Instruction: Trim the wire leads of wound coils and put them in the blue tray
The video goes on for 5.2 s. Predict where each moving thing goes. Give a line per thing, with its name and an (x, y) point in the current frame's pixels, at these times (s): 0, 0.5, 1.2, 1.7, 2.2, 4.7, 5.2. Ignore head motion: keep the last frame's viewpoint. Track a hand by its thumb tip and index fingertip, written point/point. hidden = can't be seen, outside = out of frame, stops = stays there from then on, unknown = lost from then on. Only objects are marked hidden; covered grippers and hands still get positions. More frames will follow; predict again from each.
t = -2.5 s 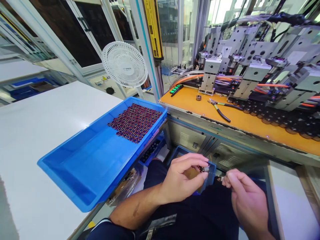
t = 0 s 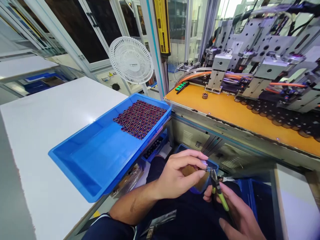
small wound copper coil: (205, 165) (207, 166) (207, 165) (208, 165) (206, 168) (107, 134) (117, 126)
green and black wire cutters: (218, 189) (219, 187) (220, 188) (220, 189) (226, 192) hidden hidden
left hand: (204, 173)/(207, 171) (207, 174)/(210, 170) (208, 173)/(211, 170) (208, 174)/(211, 170) (207, 177)/(202, 166) (111, 130)/(112, 131) (122, 125)/(120, 124)
right hand: (218, 215)/(218, 186) (222, 213)/(219, 184) (222, 211)/(219, 186) (218, 211)/(217, 186) (228, 214)/(226, 189) unknown

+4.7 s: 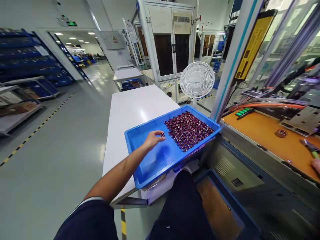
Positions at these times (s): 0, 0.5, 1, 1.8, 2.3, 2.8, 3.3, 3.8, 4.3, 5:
small wound copper coil: (162, 135) (167, 129) hidden hidden hidden hidden hidden hidden hidden hidden
small wound copper coil: (281, 133) (281, 133) (281, 133) (280, 136) (294, 219) (302, 236) outside outside outside outside
green and black wire cutters: hidden hidden (316, 154) (311, 155) outside stops
left hand: (167, 133)/(165, 133) (171, 129)/(169, 128) (176, 126)/(174, 123) (287, 143)/(282, 123) (294, 232)/(315, 200) outside/(292, 190) outside outside outside outside

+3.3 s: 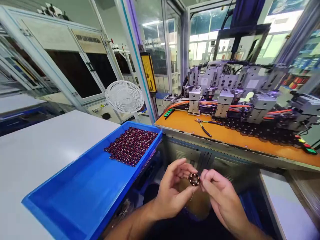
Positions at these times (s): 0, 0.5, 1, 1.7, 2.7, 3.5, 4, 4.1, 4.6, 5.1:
small wound copper coil: (194, 179) (198, 188) (201, 193) (209, 205) (202, 195) (199, 199) (201, 204) (201, 204) (201, 194) (201, 186)
left hand: (196, 189)/(187, 162) (198, 199)/(195, 176) (203, 203)/(203, 187) (209, 217)/(212, 199) (203, 211)/(202, 188) (203, 233)/(203, 192) (199, 239)/(204, 200) (198, 239)/(205, 199) (208, 215)/(205, 189) (202, 205)/(197, 188)
right hand: (203, 182)/(205, 191) (207, 191)/(209, 202) (210, 192)/(218, 206) (205, 190)/(208, 193) (209, 194)/(212, 207) (206, 202)/(210, 216) (211, 210)/(206, 213) (211, 210)/(207, 213) (211, 190)/(207, 197) (212, 186)/(209, 192)

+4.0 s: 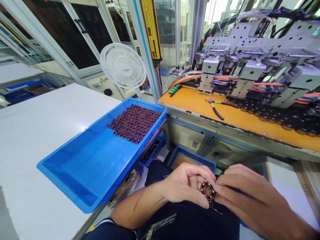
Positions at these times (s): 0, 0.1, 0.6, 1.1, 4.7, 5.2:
small wound copper coil: (208, 191) (207, 191) (210, 182) (210, 173) (209, 173) (207, 167)
left hand: (206, 229)/(213, 188) (204, 228)/(214, 187) (217, 204)/(215, 178) (210, 193)/(204, 175) (212, 192)/(201, 173) (210, 181)/(204, 167)
right hand: (219, 198)/(213, 201) (218, 198)/(214, 201) (223, 180)/(218, 186) (224, 175)/(219, 180) unknown

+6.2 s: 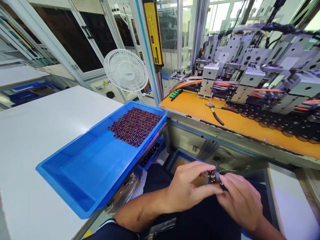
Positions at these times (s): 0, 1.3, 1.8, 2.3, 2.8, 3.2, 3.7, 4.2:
small wound copper coil: (214, 177) (209, 177) (200, 169) (191, 163) (195, 162) (199, 166) (199, 167) (200, 168)
green and black wire cutters: (214, 109) (214, 109) (214, 109) (216, 115) (215, 184) (214, 190) (215, 192) (217, 189)
left hand: (223, 198)/(217, 171) (209, 185)/(216, 178) (200, 177)/(203, 174) (193, 169)/(194, 167) (197, 168)/(198, 166) (201, 173)/(203, 170) (201, 174)/(203, 171) (201, 176)/(202, 173)
right hand: (219, 181)/(218, 179) (224, 178)/(216, 177) (221, 123)/(222, 120) (216, 124)/(219, 117) (217, 202)/(213, 179) (220, 220)/(216, 188) (218, 216)/(215, 187) (218, 208)/(214, 185)

